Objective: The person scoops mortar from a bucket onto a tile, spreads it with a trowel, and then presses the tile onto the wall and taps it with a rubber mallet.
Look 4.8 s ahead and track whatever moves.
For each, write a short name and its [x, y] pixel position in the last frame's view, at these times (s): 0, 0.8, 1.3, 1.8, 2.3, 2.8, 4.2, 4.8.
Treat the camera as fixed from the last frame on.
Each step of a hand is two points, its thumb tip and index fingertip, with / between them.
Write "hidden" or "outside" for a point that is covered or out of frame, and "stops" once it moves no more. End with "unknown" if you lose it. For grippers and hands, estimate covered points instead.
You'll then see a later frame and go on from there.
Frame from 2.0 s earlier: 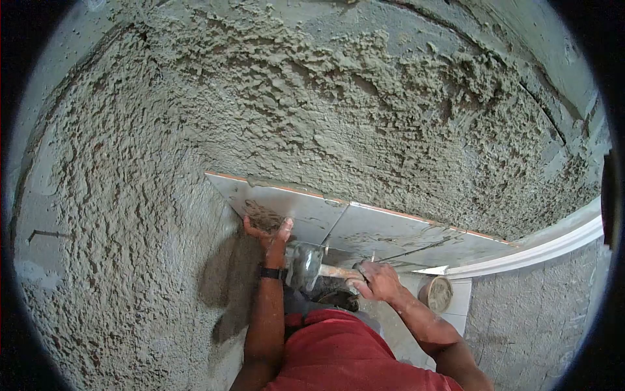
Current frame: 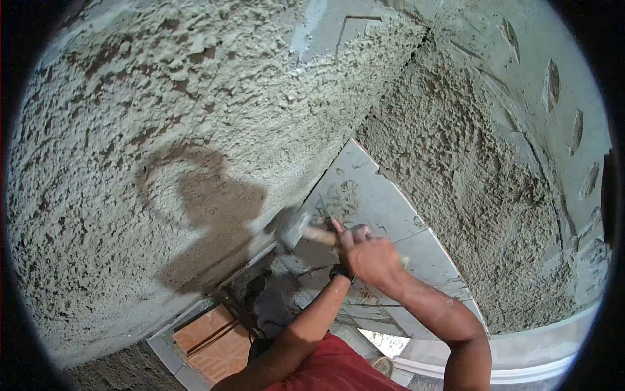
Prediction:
rubber mallet with wooden handle: [305, 231] [338, 222] [359, 230] [354, 248] [352, 228] [313, 254] [320, 237] [313, 246]
left hand: [360, 247]/[368, 223] [364, 231]/[337, 219] [378, 247]/[344, 233] [377, 246]/[362, 234] [357, 261]/[335, 257] [355, 259]/[343, 258] [357, 257]/[346, 254] [355, 259]/[347, 252]
right hand: [351, 251]/[355, 240] [379, 255]/[380, 230] [396, 266]/[406, 254] [413, 268]/[418, 251] [400, 247]/[410, 231] [361, 258]/[364, 240] [355, 241]/[366, 225] [361, 243]/[375, 232]

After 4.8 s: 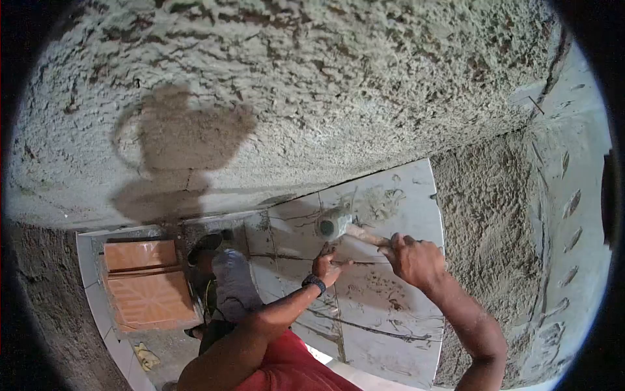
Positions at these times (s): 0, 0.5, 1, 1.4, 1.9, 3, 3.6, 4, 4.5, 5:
rubber mallet with wooden handle: [345, 228] [356, 224] [344, 214] [313, 217] [306, 219] [365, 254] [377, 267] [370, 268] [369, 272] [391, 259]
left hand: [351, 264]/[340, 254] [344, 256]/[336, 252] [340, 256]/[331, 249] [344, 261]/[336, 250] [346, 259]/[337, 253] [326, 260]/[323, 254] [333, 255]/[331, 251] [324, 258]/[327, 254] [327, 253]/[326, 251] [322, 258]/[318, 251]
right hand: [397, 245]/[408, 243] [405, 250]/[410, 244] [380, 243]/[383, 234] [354, 238]/[358, 235] [343, 245]/[352, 242] [399, 284]/[409, 278] [400, 303]/[409, 298] [394, 305]/[401, 301] [392, 309]/[402, 308] [410, 298]/[420, 295]

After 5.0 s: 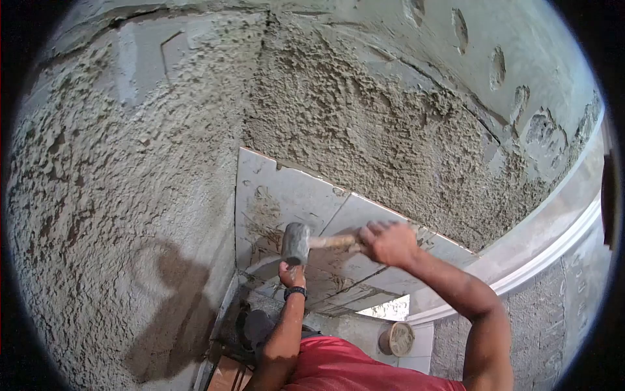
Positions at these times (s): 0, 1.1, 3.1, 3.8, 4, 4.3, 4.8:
rubber mallet with wooden handle: [308, 243] [263, 225] [252, 245] [259, 243] [246, 266] [246, 236] [239, 261]
left hand: [296, 261]/[289, 259] [291, 256]/[279, 248] [277, 254]/[278, 247] [279, 256]/[282, 246] [298, 256]/[284, 247] [287, 251]/[286, 247] [277, 259]/[280, 249]
right hand: [356, 250]/[365, 235] [303, 241]/[306, 228] [295, 247]/[299, 238] [305, 259]/[311, 247] [299, 260]/[304, 248] [299, 241]/[303, 232] [301, 254]/[306, 243]

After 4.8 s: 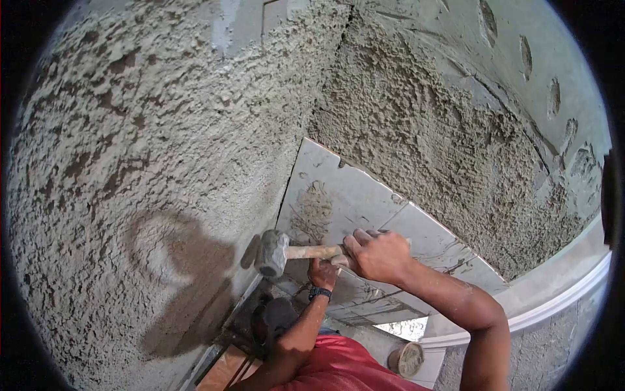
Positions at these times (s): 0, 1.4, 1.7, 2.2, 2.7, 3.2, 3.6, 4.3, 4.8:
rubber mallet with wooden handle: [284, 253] [334, 274] [339, 288] [355, 249] [370, 243] [384, 232] [371, 240] [333, 218] [337, 218]
left hand: [314, 258]/[318, 249] [322, 254]/[318, 249] [321, 255]/[308, 254] [316, 239]/[309, 238] [367, 227]/[320, 194] [363, 223]/[320, 193] [366, 224]/[319, 189] [347, 240]/[317, 211] [357, 239]/[331, 220]
right hand: [351, 256]/[357, 245] [376, 288]/[388, 276] [375, 301]/[389, 291] [397, 268]/[410, 258] [418, 263]/[430, 252] [427, 259]/[439, 251] [415, 260]/[427, 250] [386, 239]/[399, 230] [387, 245]/[398, 240]

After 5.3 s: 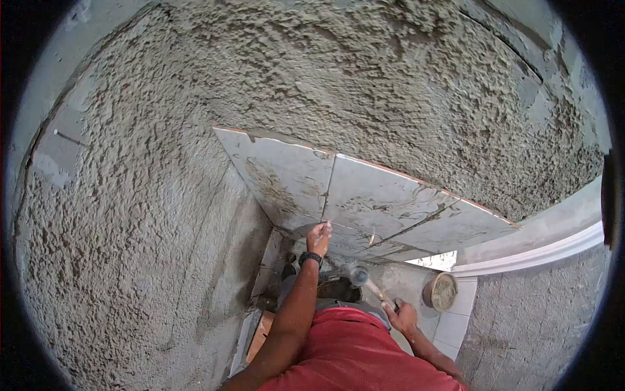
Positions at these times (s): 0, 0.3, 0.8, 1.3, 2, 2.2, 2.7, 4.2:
rubber mallet with wooden handle: [366, 282] [392, 281] [349, 260] [408, 217] [467, 59] [492, 36] [526, 120] [359, 248]
left hand: [327, 223]/[328, 225] [329, 224]/[331, 226] [313, 215]/[312, 214] [309, 183]/[303, 176] [329, 174]/[337, 156] [331, 173]/[337, 156] [343, 179]/[353, 158] [335, 236]/[328, 232]
right hand: [383, 306]/[394, 308] [398, 309]/[405, 318] [380, 284]/[392, 284] [415, 266]/[412, 266] [456, 86]/[439, 80] [462, 70]/[438, 62] [506, 148]/[496, 128] [368, 262]/[379, 249]

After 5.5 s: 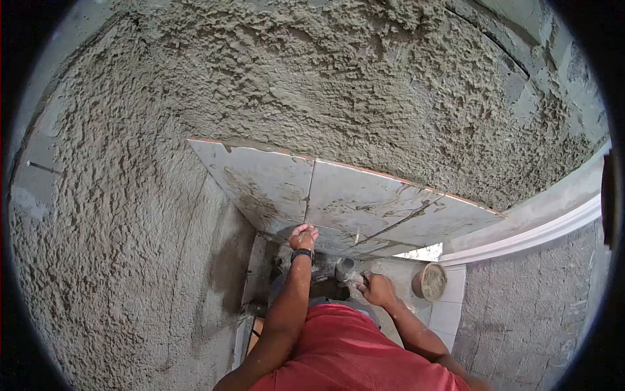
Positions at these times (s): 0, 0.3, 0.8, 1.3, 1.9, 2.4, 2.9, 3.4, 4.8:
rubber mallet with wooden handle: [350, 273] [330, 251] [354, 240] [340, 253] [358, 263] [342, 263] [359, 251] [349, 259] [415, 16]
left hand: [310, 226]/[307, 224] [306, 225]/[306, 224] [309, 225]/[308, 225] [306, 225]/[305, 225] [306, 225]/[302, 224] [348, 177]/[351, 157] [358, 177]/[353, 167] [366, 178]/[353, 168] [310, 172]/[312, 160]
right hand: [356, 286]/[366, 282] [341, 269]/[348, 256] [363, 261]/[371, 256] [350, 271]/[356, 272] [363, 280]/[368, 282] [341, 279]/[347, 273] [357, 268]/[358, 257] [353, 279]/[351, 266] [396, 108]/[377, 86]

